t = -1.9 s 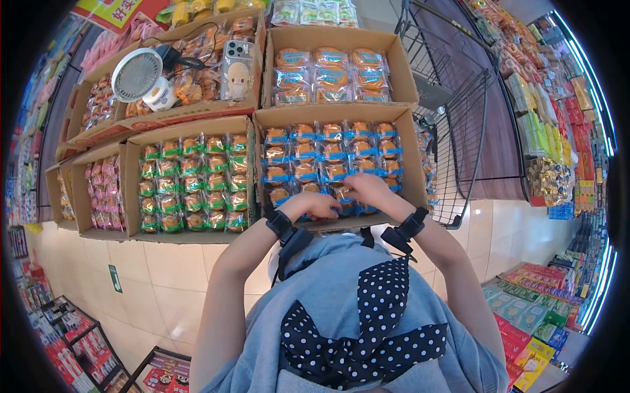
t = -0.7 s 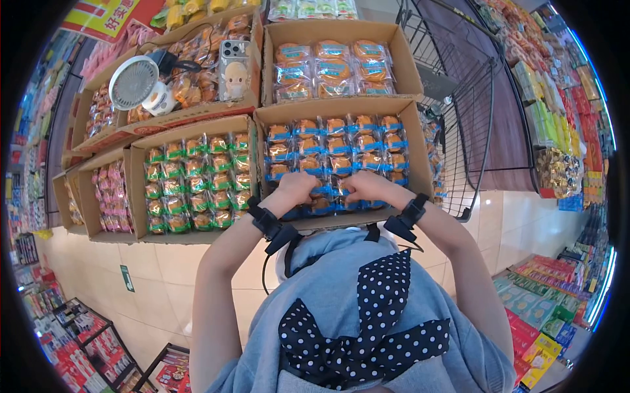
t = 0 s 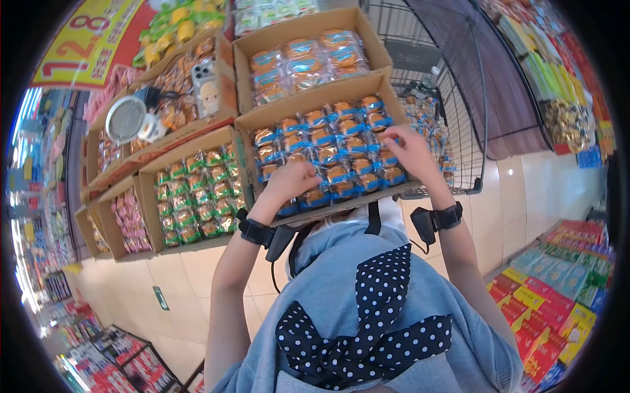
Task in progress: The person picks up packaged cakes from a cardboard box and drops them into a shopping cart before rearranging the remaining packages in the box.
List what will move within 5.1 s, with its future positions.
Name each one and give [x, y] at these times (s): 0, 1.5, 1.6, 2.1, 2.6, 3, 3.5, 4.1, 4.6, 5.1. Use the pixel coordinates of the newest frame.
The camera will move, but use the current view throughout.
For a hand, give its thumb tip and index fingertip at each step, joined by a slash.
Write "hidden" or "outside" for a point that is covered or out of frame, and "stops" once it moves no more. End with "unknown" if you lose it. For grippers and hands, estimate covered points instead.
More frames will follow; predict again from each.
small cake in clear and blue wrapper: hidden hidden hidden [410, 167] [473, 142] [452, 174] [372, 149] [368, 175] [364, 170] hidden
left hand: [318, 182]/[310, 177] [409, 176]/[407, 171] [407, 180]/[405, 172] [408, 170]/[403, 165] [468, 144]/[462, 129] [451, 178]/[445, 159] [379, 168]/[374, 141] [348, 173]/[347, 168] [352, 184]/[360, 174] [347, 148]/[354, 135]
right hand: [389, 141]/[388, 136] [419, 171]/[414, 169] [418, 172]/[413, 170] [421, 171]/[416, 170] [483, 144]/[470, 147] [462, 180]/[455, 180] [407, 166]/[400, 146] [377, 174]/[379, 169] [375, 166]/[374, 147] [371, 177]/[356, 162]

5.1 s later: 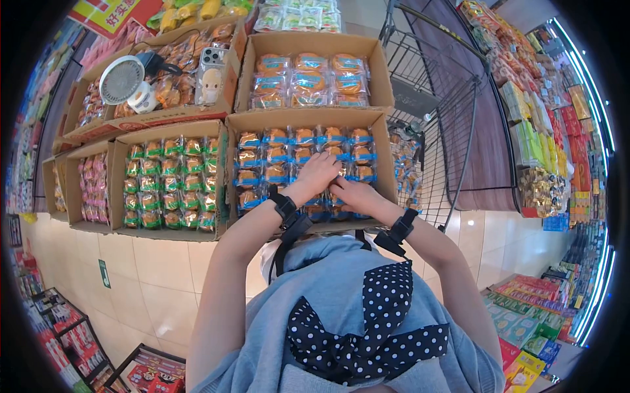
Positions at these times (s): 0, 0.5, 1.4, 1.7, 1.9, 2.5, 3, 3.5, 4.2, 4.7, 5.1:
small cake in clear and blue wrapper: hidden hidden hidden hidden hidden [427, 195] [416, 196] [446, 174] [397, 192] [374, 193] [364, 191]
left hand: [329, 173]/[339, 163] [326, 179]/[331, 168] [391, 185]/[394, 179] [434, 182]/[435, 178] [444, 172]/[443, 168] [409, 191]/[406, 190] [401, 190]/[399, 190] [444, 164]/[440, 169] [393, 201]/[393, 180] [349, 192]/[350, 177] [334, 195]/[338, 185]
right hand: [344, 207]/[334, 189] [344, 204]/[334, 187] [434, 181]/[434, 176] [453, 200]/[454, 195] [448, 206]/[449, 200] [414, 200]/[420, 187] [412, 193]/[415, 195] [450, 181]/[448, 173] [409, 189]/[413, 185] [373, 205]/[374, 185] [367, 202]/[364, 184]

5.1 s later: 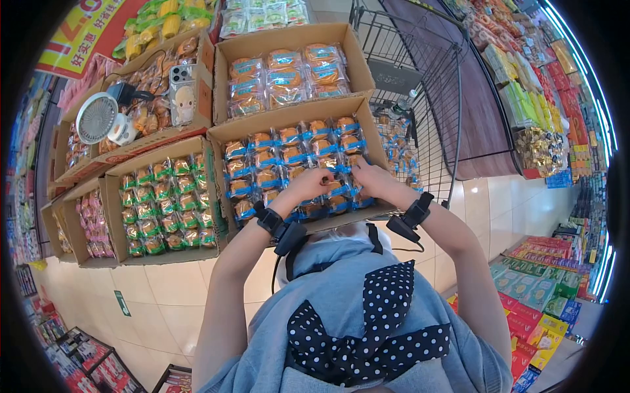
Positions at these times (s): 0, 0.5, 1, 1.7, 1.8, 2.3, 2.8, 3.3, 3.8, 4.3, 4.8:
small cake in clear and blue wrapper: hidden hidden hidden hidden hidden hidden hidden [386, 174] [463, 179] [371, 206] [252, 221]
left hand: [328, 190]/[331, 179] [332, 195]/[334, 182] [360, 182]/[359, 176] [429, 158]/[424, 155] [419, 162]/[415, 160] [388, 180]/[384, 175] [386, 183]/[380, 182] [391, 178]/[382, 173] [473, 179]/[458, 169] [369, 209]/[361, 197] [246, 227]/[247, 212]
right hand: [363, 191]/[358, 174] [362, 194]/[357, 183] [404, 172]/[404, 167] [439, 186]/[438, 181] [427, 192]/[426, 187] [402, 183]/[399, 182] [395, 170]/[388, 172] [408, 169]/[400, 171] [470, 178]/[459, 171] [387, 203]/[381, 189] [265, 218]/[255, 205]

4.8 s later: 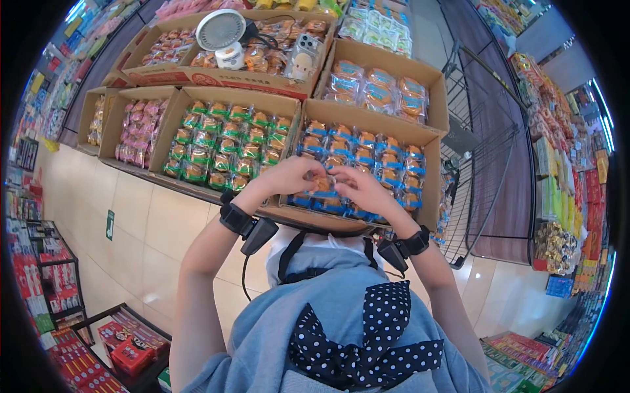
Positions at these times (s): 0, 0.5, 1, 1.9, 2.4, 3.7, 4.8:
small cake in clear and blue wrapper: [323, 185] [304, 177] [303, 177] [306, 174] hidden hidden hidden
left hand: [315, 187]/[321, 176] [305, 197]/[306, 195] [300, 191]/[299, 192] [304, 189]/[307, 185] [342, 167]/[350, 165] [422, 214]/[420, 211] [449, 188]/[443, 199]
right hand: [339, 186]/[334, 172] [320, 180]/[311, 175] [313, 183]/[310, 173] [322, 168]/[319, 165] [436, 182]/[434, 177] [435, 224]/[433, 221] [452, 211]/[454, 211]

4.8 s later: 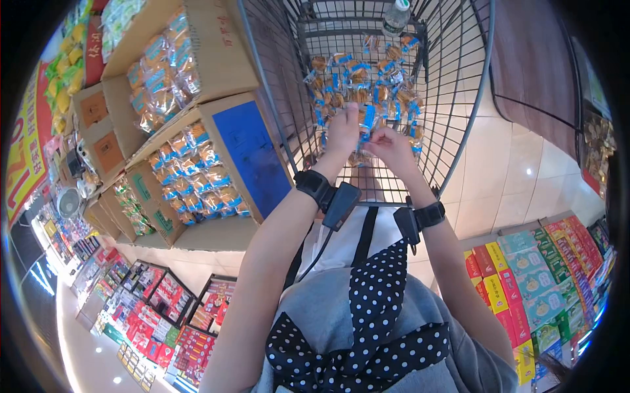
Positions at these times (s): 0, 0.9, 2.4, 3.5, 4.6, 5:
small cake in clear and blue wrapper: [365, 124] [189, 274] [188, 212] [185, 226] hidden hidden
left hand: [352, 104]/[358, 117] [194, 268]/[186, 252] [194, 213]/[194, 213] [180, 223]/[180, 214] [342, 160]/[337, 148] [337, 128]/[344, 112]
right hand: [367, 146]/[372, 144] [203, 267]/[203, 254] [203, 211]/[205, 210] [252, 229]/[252, 218] [369, 159]/[371, 143] [362, 146]/[360, 132]

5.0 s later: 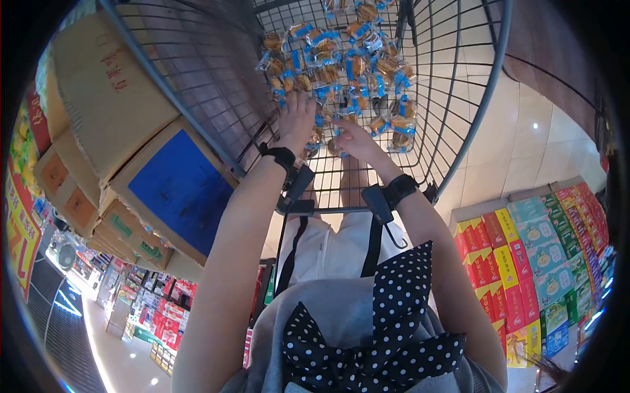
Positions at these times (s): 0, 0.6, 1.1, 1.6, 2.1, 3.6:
small cake in clear and blue wrapper: hidden [341, 131] [333, 303] [183, 309] [176, 259] [193, 248]
left hand: [305, 119]/[311, 98] [339, 146]/[336, 135] [324, 321]/[322, 299] [176, 316]/[171, 305] [177, 249]/[170, 238] [184, 241]/[173, 227]
right hand: [336, 141]/[333, 121] [343, 142]/[346, 128] [330, 304]/[349, 301] [198, 312]/[200, 309] [179, 278]/[167, 267] [193, 258]/[197, 253]

